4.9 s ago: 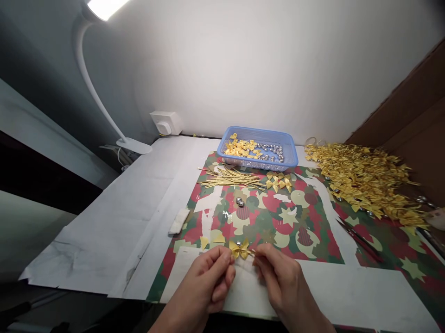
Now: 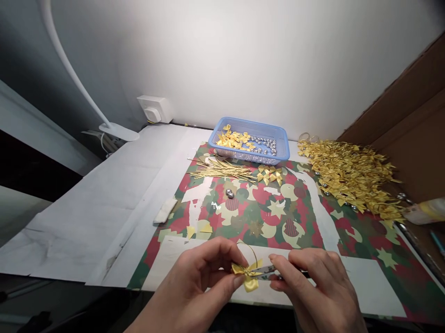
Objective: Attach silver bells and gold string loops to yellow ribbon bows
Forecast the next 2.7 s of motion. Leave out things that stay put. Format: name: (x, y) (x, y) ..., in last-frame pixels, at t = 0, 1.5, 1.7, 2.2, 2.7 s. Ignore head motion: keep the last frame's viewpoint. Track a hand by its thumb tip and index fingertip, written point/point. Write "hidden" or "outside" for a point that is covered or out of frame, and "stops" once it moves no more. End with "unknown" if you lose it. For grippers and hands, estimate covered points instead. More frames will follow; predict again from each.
yellow ribbon bow with silver bell: (248, 274) (246, 269) (247, 261) (261, 264) (259, 267)
metal thread snips: (275, 271) (296, 261) (328, 219) (345, 230) (345, 230)
left hand: (245, 274)/(246, 273) (242, 268)/(245, 266) (242, 264)/(245, 259) (251, 256)/(253, 267) unknown
right hand: (283, 268)/(272, 260) (301, 261)/(292, 244) (331, 227)/(327, 214) (268, 267)/(261, 255) (270, 229)/(265, 249)

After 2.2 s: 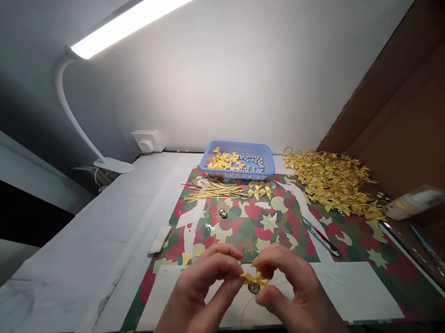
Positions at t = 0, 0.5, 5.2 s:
right hand: (260, 282)/(254, 271) (258, 244)/(257, 265) unknown

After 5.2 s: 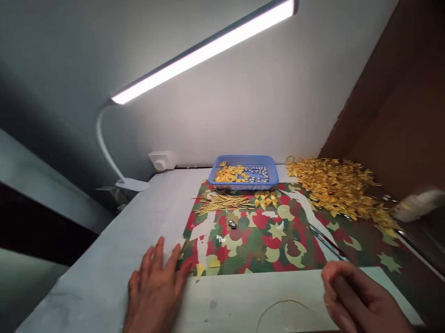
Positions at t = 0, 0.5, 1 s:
left hand: (180, 260)/(176, 246) (308, 289)/(308, 259) (289, 304)/(283, 316)

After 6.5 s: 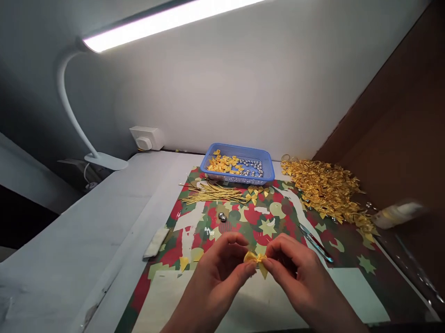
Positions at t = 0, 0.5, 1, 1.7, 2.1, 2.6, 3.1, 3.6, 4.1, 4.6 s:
yellow ribbon bow with gold string: (258, 262) (253, 278) (244, 277) (236, 276) (245, 287) (247, 295) (250, 301) (252, 303) (253, 305) (247, 288)
left hand: (255, 260)/(251, 247) (255, 277)/(251, 280) (247, 277)/(238, 271) (242, 280)/(233, 269) (248, 281)/(243, 284) (245, 283)/(241, 287) (249, 291)/(248, 299) (250, 291)/(252, 303) (251, 294)/(250, 304) (247, 280)/(248, 286)
right hand: (264, 255)/(271, 272) (260, 261)/(257, 283) unknown

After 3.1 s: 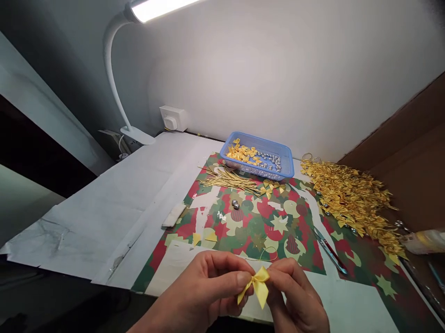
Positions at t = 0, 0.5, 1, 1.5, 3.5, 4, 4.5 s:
yellow ribbon bow with gold string: (257, 284) (259, 286) (259, 288) (256, 272) (244, 250) (244, 250) hidden
silver bell: (235, 203) (235, 203) (235, 203) (235, 203) (236, 205) (234, 201) (257, 253)
left hand: (261, 274)/(259, 282) (262, 275)/(261, 286) (263, 278)/(260, 287) (258, 265)/(258, 270) (235, 211)/(239, 208) (234, 212)/(236, 216) (262, 260)/(260, 247)
right hand: (265, 278)/(256, 284) (267, 278)/(260, 291) (267, 280)/(259, 290) (278, 271)/(274, 259) unknown

